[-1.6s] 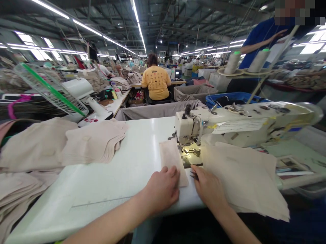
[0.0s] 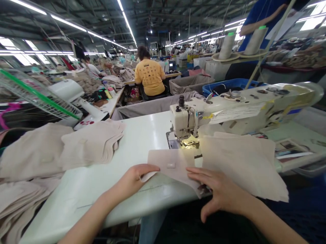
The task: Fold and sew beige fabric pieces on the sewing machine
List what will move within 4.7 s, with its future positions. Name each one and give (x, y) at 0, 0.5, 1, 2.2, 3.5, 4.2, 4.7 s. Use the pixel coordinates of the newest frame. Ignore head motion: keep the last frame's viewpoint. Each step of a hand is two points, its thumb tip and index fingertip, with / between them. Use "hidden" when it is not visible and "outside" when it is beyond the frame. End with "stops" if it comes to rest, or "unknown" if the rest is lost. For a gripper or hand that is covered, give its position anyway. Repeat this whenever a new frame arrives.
beige fabric piece: (174, 169) (174, 164) (173, 165) (173, 168) (171, 166) (171, 166) (174, 149)
small metal thread snips: (201, 182) (203, 167) (204, 170) (200, 168) (199, 164) (194, 167) hidden
left hand: (153, 174)/(160, 172) (156, 165)/(154, 173) (154, 167)/(150, 177) (150, 168)/(155, 166) (151, 164)/(155, 164) (150, 167)/(157, 165) (173, 142)/(172, 135)
right hand: (199, 214)/(188, 178) (191, 165)/(198, 163) (192, 166)/(198, 168) (190, 168)/(190, 168) (190, 162)/(189, 166) (194, 164)/(189, 164) (186, 166)/(183, 160)

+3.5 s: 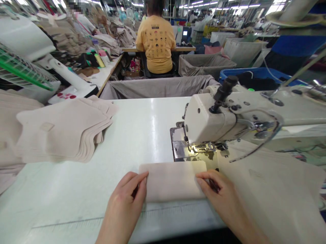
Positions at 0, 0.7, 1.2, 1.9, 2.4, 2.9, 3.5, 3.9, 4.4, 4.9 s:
beige fabric piece: (173, 181) (173, 179) (179, 155) (181, 151) (181, 148) (178, 140) (176, 128) (160, 147) (160, 169) (160, 158)
small metal thread snips: (212, 184) (204, 186) hidden hidden hidden hidden hidden hidden hidden hidden
left hand: (146, 179)/(151, 175) (144, 177)/(153, 174) (178, 144)/(177, 133) unknown
right hand: (200, 178)/(197, 182) (205, 183)/(198, 181) (193, 183)/(191, 175) (191, 180)/(190, 172) (191, 176)/(189, 171) (193, 177)/(188, 164) (193, 176)/(188, 163) (197, 178)/(192, 166) (200, 187)/(193, 174) (198, 173)/(192, 166)

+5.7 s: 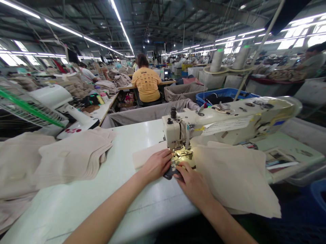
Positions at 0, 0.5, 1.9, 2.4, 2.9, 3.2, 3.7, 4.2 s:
beige fabric piece: (152, 156) (152, 155) (166, 174) (156, 173) (158, 173) stops
small metal thread snips: hidden hidden (191, 179) (188, 185) (188, 168) (186, 168) (187, 174) (188, 175)
left hand: (172, 161)/(176, 157) (172, 161)/(176, 156) (151, 163)/(149, 164) (170, 172)/(175, 167) (172, 171)/(179, 162) (165, 168)/(169, 157) (170, 175)/(170, 156) (170, 176)/(170, 156)
right hand: (178, 176)/(175, 170) (178, 176)/(175, 169) (193, 182)/(182, 171) (195, 188)/(180, 182) (186, 169)/(181, 163) (180, 171)/(180, 162) (181, 178)/(180, 159) (186, 180)/(180, 168)

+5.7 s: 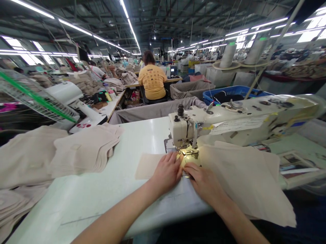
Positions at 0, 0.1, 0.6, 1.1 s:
left hand: (182, 168)/(183, 157) (182, 168)/(183, 157) (183, 167)/(184, 160) (183, 177)/(185, 176)

